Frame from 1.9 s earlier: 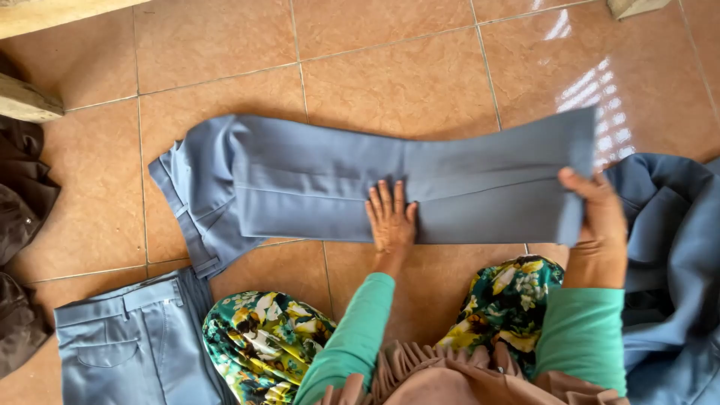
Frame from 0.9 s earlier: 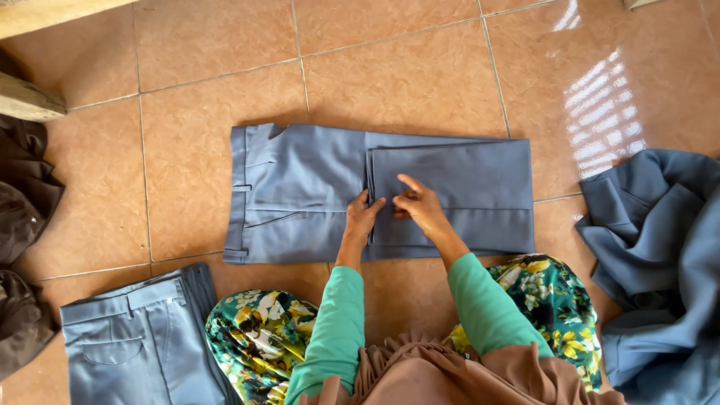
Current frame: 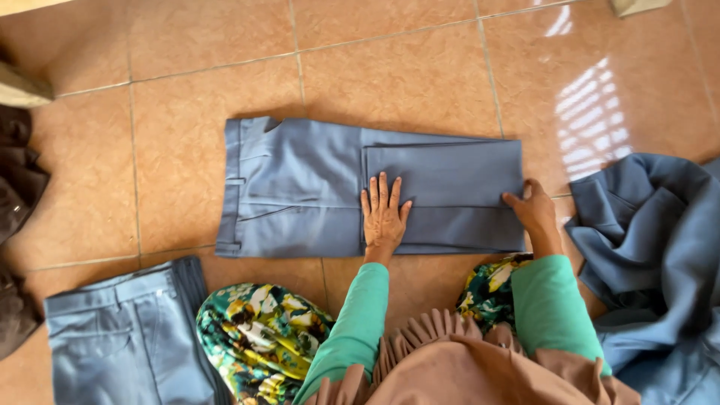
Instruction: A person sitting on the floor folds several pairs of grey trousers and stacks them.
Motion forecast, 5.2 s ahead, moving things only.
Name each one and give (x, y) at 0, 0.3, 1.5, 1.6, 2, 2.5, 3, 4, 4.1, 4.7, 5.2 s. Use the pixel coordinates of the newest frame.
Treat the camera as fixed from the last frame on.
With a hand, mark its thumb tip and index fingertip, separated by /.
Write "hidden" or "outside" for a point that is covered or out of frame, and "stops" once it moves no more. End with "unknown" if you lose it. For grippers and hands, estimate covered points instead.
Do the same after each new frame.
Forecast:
grey trousers: (371, 191) (376, 193) (375, 219) (376, 218) (381, 219) (372, 233) (302, 256) (381, 212) (386, 219) (386, 215) (392, 211)
left hand: (409, 202)/(396, 177) (399, 238)/(383, 212) (319, 239)/(308, 231) (316, 239)/(305, 229) (331, 250)/(305, 241) (327, 267)/(326, 260) (300, 246)/(270, 241) (329, 256)/(307, 255) (323, 263)/(302, 264) (328, 236)/(318, 236) (325, 201)/(318, 188)
right hand: (507, 194)/(530, 179) (523, 204)/(524, 184) (417, 239)/(419, 223) (416, 245)/(418, 227) (423, 239)/(426, 215) (409, 301)/(413, 250) (381, 287)/(385, 280) (433, 260)/(440, 247) (423, 271)/(447, 250) (443, 233)/(458, 225) (460, 191)/(463, 191)

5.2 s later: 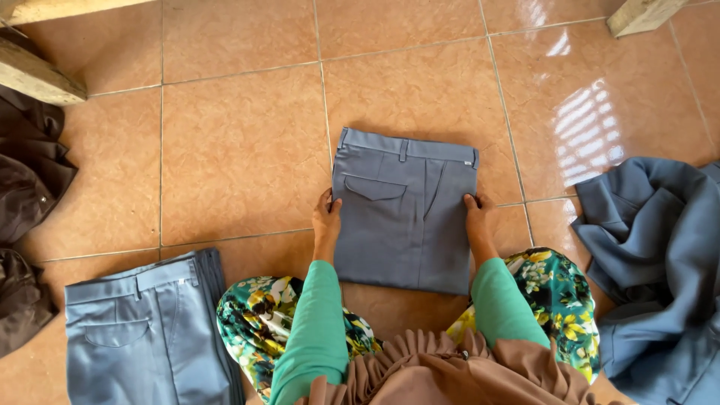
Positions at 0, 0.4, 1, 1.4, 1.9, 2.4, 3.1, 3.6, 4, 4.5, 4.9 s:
grey trousers: (403, 211) (407, 211) (411, 212) (411, 214) (369, 193) (138, 299) (155, 348) stops
left hand: (339, 200)/(332, 189) (409, 210)/(403, 185) (356, 196)/(330, 184) (368, 201)/(346, 207) (318, 185)/(302, 189) (68, 322)/(45, 344) (106, 365)/(40, 389) (168, 308)/(140, 310) (177, 304)/(149, 309) (232, 242)/(206, 235) (265, 231)/(240, 222)
right hand: (467, 194)/(470, 194) (434, 197)/(447, 178) (448, 200)/(455, 184) (447, 211)/(461, 206) (398, 198)/(410, 183) (176, 305)/(187, 280) (200, 352)/(215, 308) (174, 301)/(159, 281) (188, 300)/(169, 280) (242, 246)/(236, 217) (272, 231)/(270, 202)

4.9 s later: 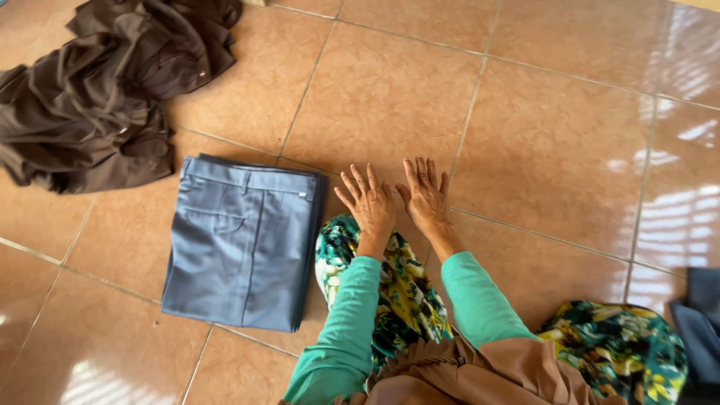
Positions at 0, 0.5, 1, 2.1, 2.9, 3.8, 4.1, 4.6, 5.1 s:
grey trousers: (700, 321) (700, 321) (700, 321) outside outside outside outside (638, 237) (588, 218)
left hand: (386, 184)/(367, 165) (488, 208)/(477, 186) (585, 247)/(584, 221) outside (683, 182)/(679, 181) (677, 267)/(652, 258) (576, 195)/(563, 198) (501, 191)/(484, 181) (447, 169)/(435, 161)
right hand: (396, 186)/(406, 159) (502, 213)/(524, 191) (610, 252)/(642, 240) outside outside outside outside (578, 240)/(564, 231) (544, 258)/(557, 255)

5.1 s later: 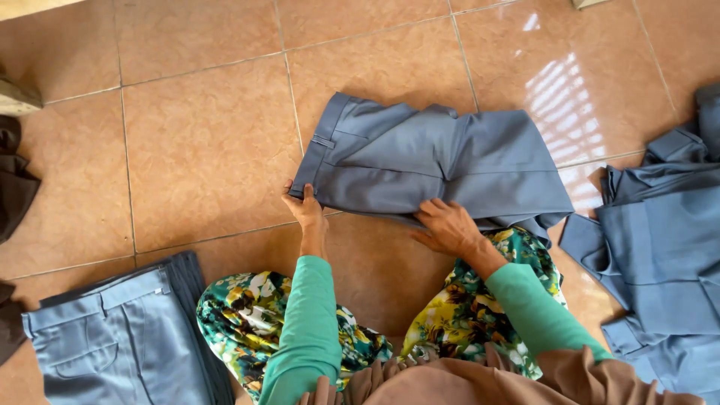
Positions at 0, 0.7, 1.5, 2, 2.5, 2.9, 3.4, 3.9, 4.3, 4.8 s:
grey trousers: (439, 166) (446, 115) (371, 176) (288, 194) (280, 198) (275, 191) (269, 190) (274, 184) (270, 188) (267, 188)
left hand: (304, 182)/(290, 180) (328, 119)/(298, 102) (336, 206)/(344, 217) (224, 241)/(242, 246) (303, 215)/(311, 223) (270, 196)/(283, 197) (239, 190)/(252, 191) (224, 201)/(236, 203) (221, 197)/(232, 197) (216, 199)/(227, 199)
right hand: (409, 228)/(419, 218) (494, 138)/(494, 140) (361, 222)/(361, 228) (378, 226)/(378, 233) (374, 230)/(366, 227) (417, 213)/(411, 221) (435, 186)/(415, 182) (443, 189)/(440, 177) (353, 222)/(376, 204) (339, 219)/(346, 224)

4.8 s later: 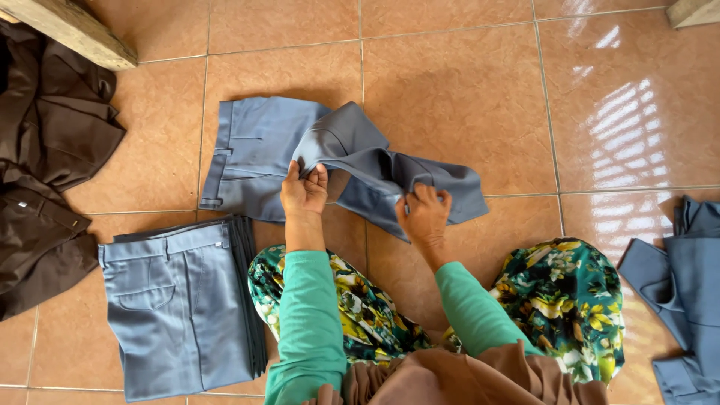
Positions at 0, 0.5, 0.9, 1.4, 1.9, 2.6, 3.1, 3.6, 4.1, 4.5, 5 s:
grey trousers: (338, 160) (332, 156) (341, 161) (369, 150) (344, 169) (352, 173) (360, 173) (365, 176) (351, 179) stops
left hand: (290, 163)/(299, 165) (263, 164)/(273, 166) (279, 170)/(290, 172) (294, 156)/(316, 152) (255, 200)/(253, 215) (336, 214)/(318, 210) (372, 218)/(380, 227) (374, 211)/(377, 220) (328, 213)/(311, 214) (341, 213)/(326, 212) (343, 218)/(302, 220)
right hand: (401, 199)/(408, 205) (449, 180)/(453, 177) (472, 192)/(473, 187) (571, 165)/(546, 149) (467, 230)/(453, 217) (499, 216)/(526, 202) (505, 208)/(522, 200) (523, 203)/(522, 177) (488, 224)/(505, 210) (506, 216)/(514, 214) (489, 219)/(512, 216)

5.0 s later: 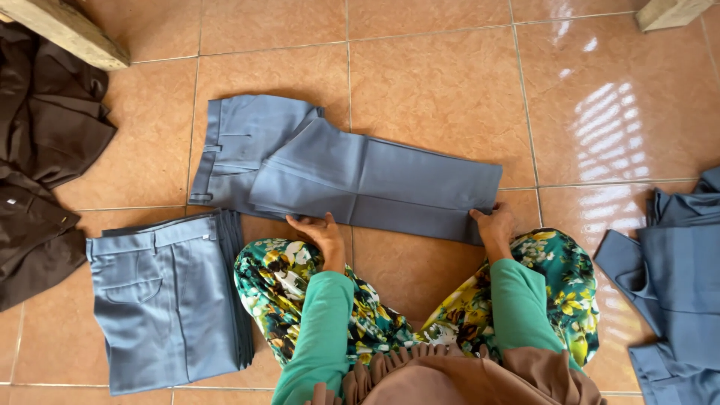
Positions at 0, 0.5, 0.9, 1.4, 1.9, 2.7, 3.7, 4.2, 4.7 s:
grey trousers: (343, 174) (374, 182) (429, 177) (375, 165) (363, 170) (422, 179) (406, 192) (400, 194) (401, 196)
left hand: (332, 213)/(292, 215) (400, 215)/(396, 207) (507, 222)/(502, 202) (384, 177)/(398, 177) (375, 202)/(364, 186) (476, 248)/(465, 223) (357, 214)/(341, 212) (369, 185)/(373, 189) (343, 218)/(323, 211)
right hand: (472, 211)/(494, 208) (535, 190)/(537, 173) (642, 176)/(634, 150) (424, 176)/(434, 142) (496, 198)/(509, 186) (531, 171)/(531, 136) (447, 218)/(455, 200) (451, 218)/(453, 201) (453, 217)/(458, 198)

